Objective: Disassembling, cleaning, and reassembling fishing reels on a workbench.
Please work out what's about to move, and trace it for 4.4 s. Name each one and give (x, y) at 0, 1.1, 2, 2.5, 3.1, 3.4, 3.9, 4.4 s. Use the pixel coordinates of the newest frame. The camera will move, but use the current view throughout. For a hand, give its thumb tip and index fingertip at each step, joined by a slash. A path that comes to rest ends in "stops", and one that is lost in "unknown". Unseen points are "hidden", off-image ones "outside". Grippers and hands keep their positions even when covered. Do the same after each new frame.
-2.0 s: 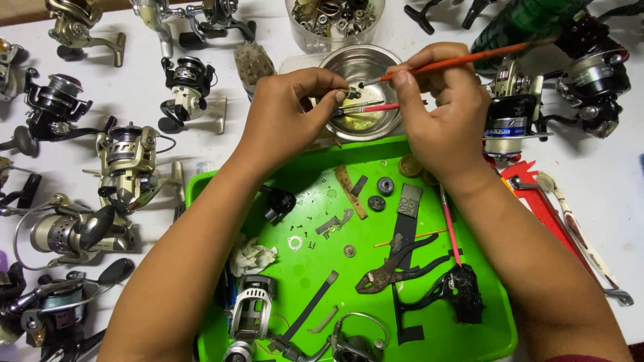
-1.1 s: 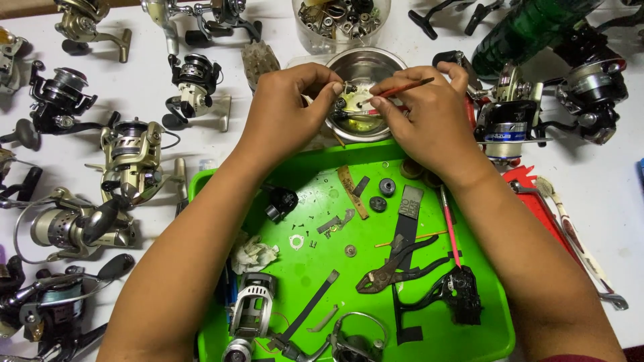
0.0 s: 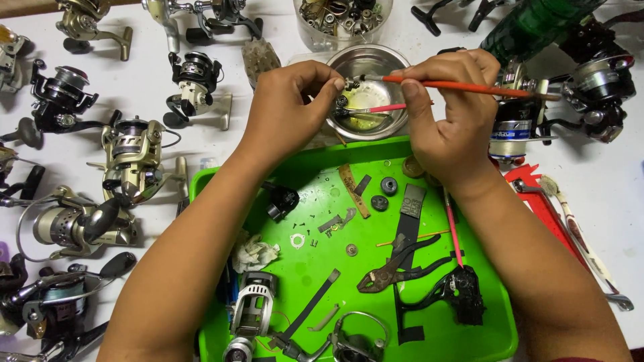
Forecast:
orange-handled paintbrush: (455, 85) (438, 104) (443, 102) (440, 107) (430, 115) (431, 114) (434, 117) (445, 105)
left hand: (339, 83)/(342, 88) (342, 82)/(340, 95) (340, 80)/(336, 99) (339, 75)/(334, 103) (339, 76)/(335, 110) stops
right hand: (408, 78)/(401, 77) (396, 94)/(398, 90) (400, 90)/(398, 86) (398, 93)/(396, 85) (387, 103)/(384, 94) (389, 99)/(390, 95) (389, 105)/(390, 99) (399, 94)/(399, 90)

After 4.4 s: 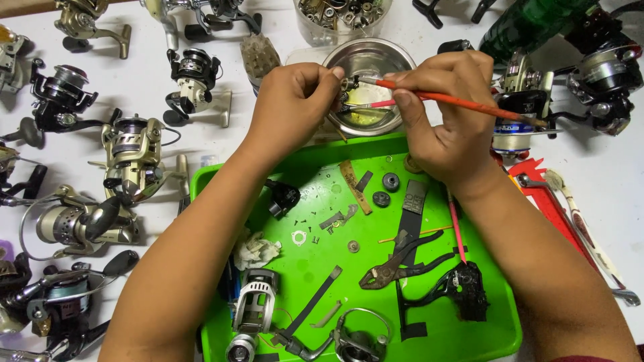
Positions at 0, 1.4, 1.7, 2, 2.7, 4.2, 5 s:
orange-handled paintbrush: (447, 99) (458, 100) (467, 95) (462, 96) (453, 103) (463, 103) (471, 95)
left hand: (340, 71)/(336, 110) (341, 70)/(335, 104) (339, 69)/(335, 104) (337, 69)/(336, 108) (337, 68)/(328, 114) (343, 70)/(319, 104) (346, 83)/(340, 97)
right hand: (400, 87)/(400, 84) (402, 90)/(400, 90) (415, 80)/(411, 81) (412, 82)/(409, 83) (399, 90)/(402, 90) (413, 89)/(416, 87) (423, 80)/(421, 84)

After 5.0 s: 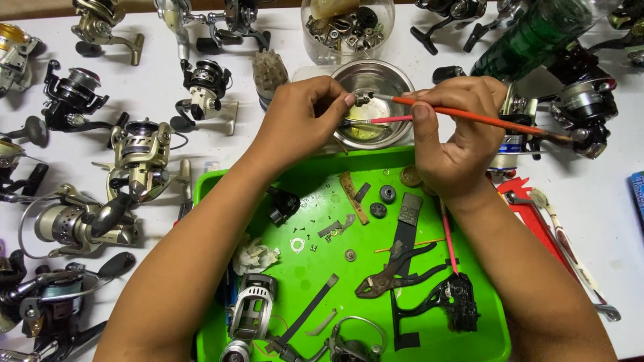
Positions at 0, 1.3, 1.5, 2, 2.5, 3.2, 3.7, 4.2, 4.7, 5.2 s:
orange-handled paintbrush: (465, 115) (476, 100) (469, 119) (469, 114) (469, 116) (453, 92) (406, 78) (393, 77) (419, 68) (419, 68)
small metal pinion gear: (360, 99) (360, 99) (359, 100) (359, 101) (358, 100) (358, 98) (347, 89) (338, 78) (336, 78) (330, 69)
left hand: (350, 99)/(343, 112) (347, 100)/(349, 103) (347, 100)/(350, 101) (348, 101)/(351, 102) (349, 101)/(351, 101) (349, 102)/(350, 97) (337, 93)/(339, 89) (328, 82)/(329, 78) (324, 80)/(324, 80) (317, 74)/(298, 86)
right hand: (423, 100)/(420, 103) (426, 92)/(411, 96) (410, 106)/(408, 107) (413, 103)/(411, 109) (411, 104)/(410, 106) (410, 90)/(407, 95) (387, 87)/(384, 85) (431, 39)/(447, 22) (464, 37)/(482, 10) (302, 250)/(288, 238)

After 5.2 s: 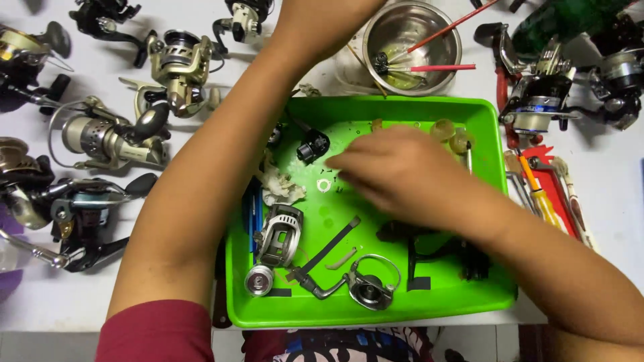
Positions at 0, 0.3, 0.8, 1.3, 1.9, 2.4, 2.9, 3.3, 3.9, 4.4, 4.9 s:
small metal pinion gear: outside outside outside outside (406, 10) (410, 19) (409, 30) (408, 13) (414, 30) (413, 28) (402, 18)
crumpled white tissue: (281, 185) (271, 180) outside outside (411, 4) (409, 14) (410, 5) (425, 11) (411, 31) (412, 14) (428, 27)
left hand: outside/(356, 9) outside outside outside/(418, 3) (394, 13)/(397, 14) (398, 25)/(401, 26) (398, 34)/(403, 33) (396, 16)/(401, 8) (407, 31)/(412, 18) (401, 32)/(406, 24) (390, 21)/(395, 18)
right hand: (342, 177)/(330, 164) (279, 192)/(298, 186) outside outside (418, 36)/outside (426, 31)/(425, 18) (414, 41)/(418, 26) (451, 14)/outside (419, 42)/(426, 26) (416, 46)/(425, 22) (443, 32)/outside

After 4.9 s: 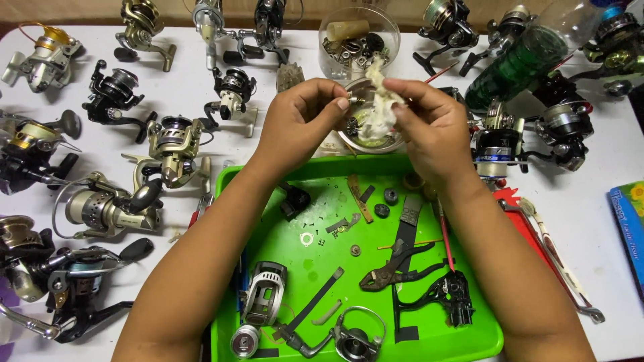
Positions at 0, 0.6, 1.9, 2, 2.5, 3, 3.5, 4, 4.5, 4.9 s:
small metal pinion gear: (355, 101) (364, 107) (364, 100) (358, 93) (363, 99) (368, 101) (368, 102) (369, 104) (364, 113) (362, 118)
crumpled white tissue: (378, 106) (367, 112) (361, 117) (354, 113) (350, 122) (351, 111) (345, 95) (357, 100) (351, 111) (345, 115)
left hand: (345, 104)/(349, 101) (358, 108)/(362, 107) (354, 104)/(356, 98) (346, 99)/(349, 92) (350, 102)/(354, 94) (360, 109)/(363, 93) (350, 110)/(343, 76) (349, 112)/(356, 82) (350, 117)/(358, 100) (348, 124)/(356, 106)
right hand: (391, 109)/(388, 84) (373, 117)/(376, 102) (358, 126)/(363, 100) (382, 109)/(373, 91) (362, 120)/(366, 117) (374, 108)/(375, 94) (375, 111)/(376, 96) (377, 111)/(379, 98) (371, 118)/(378, 95) (370, 123)/(377, 111)

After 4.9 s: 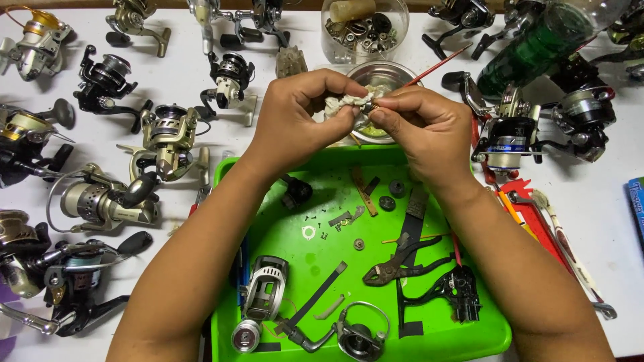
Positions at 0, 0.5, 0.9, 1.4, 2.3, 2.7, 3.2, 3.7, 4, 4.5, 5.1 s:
small metal pinion gear: (367, 107) (377, 98) (371, 98) (384, 87) (375, 95) (363, 92) (374, 102) (373, 108) stops
crumpled white tissue: (349, 104) (360, 102) (351, 99) (354, 89) (378, 96) (391, 122) (392, 109) (386, 133) (384, 135) (383, 139) (374, 145)
left hand: (352, 113)/(360, 93) (358, 110)/(368, 88) (355, 103)/(365, 87) (345, 83)/(346, 52) (364, 96)/(366, 83) (357, 99)/(356, 89) (366, 106)/(367, 95) (364, 112)/(366, 101) stops
right hand: (376, 111)/(384, 99) (384, 100)/(386, 94) (379, 102)/(379, 95) (393, 94)/(390, 88) (389, 93)/(384, 86) (394, 96)/(400, 80) (397, 92)/(392, 85) (386, 104)/(389, 91) (386, 104)/(384, 98) (380, 111)/(379, 105) (384, 111)/(378, 112)

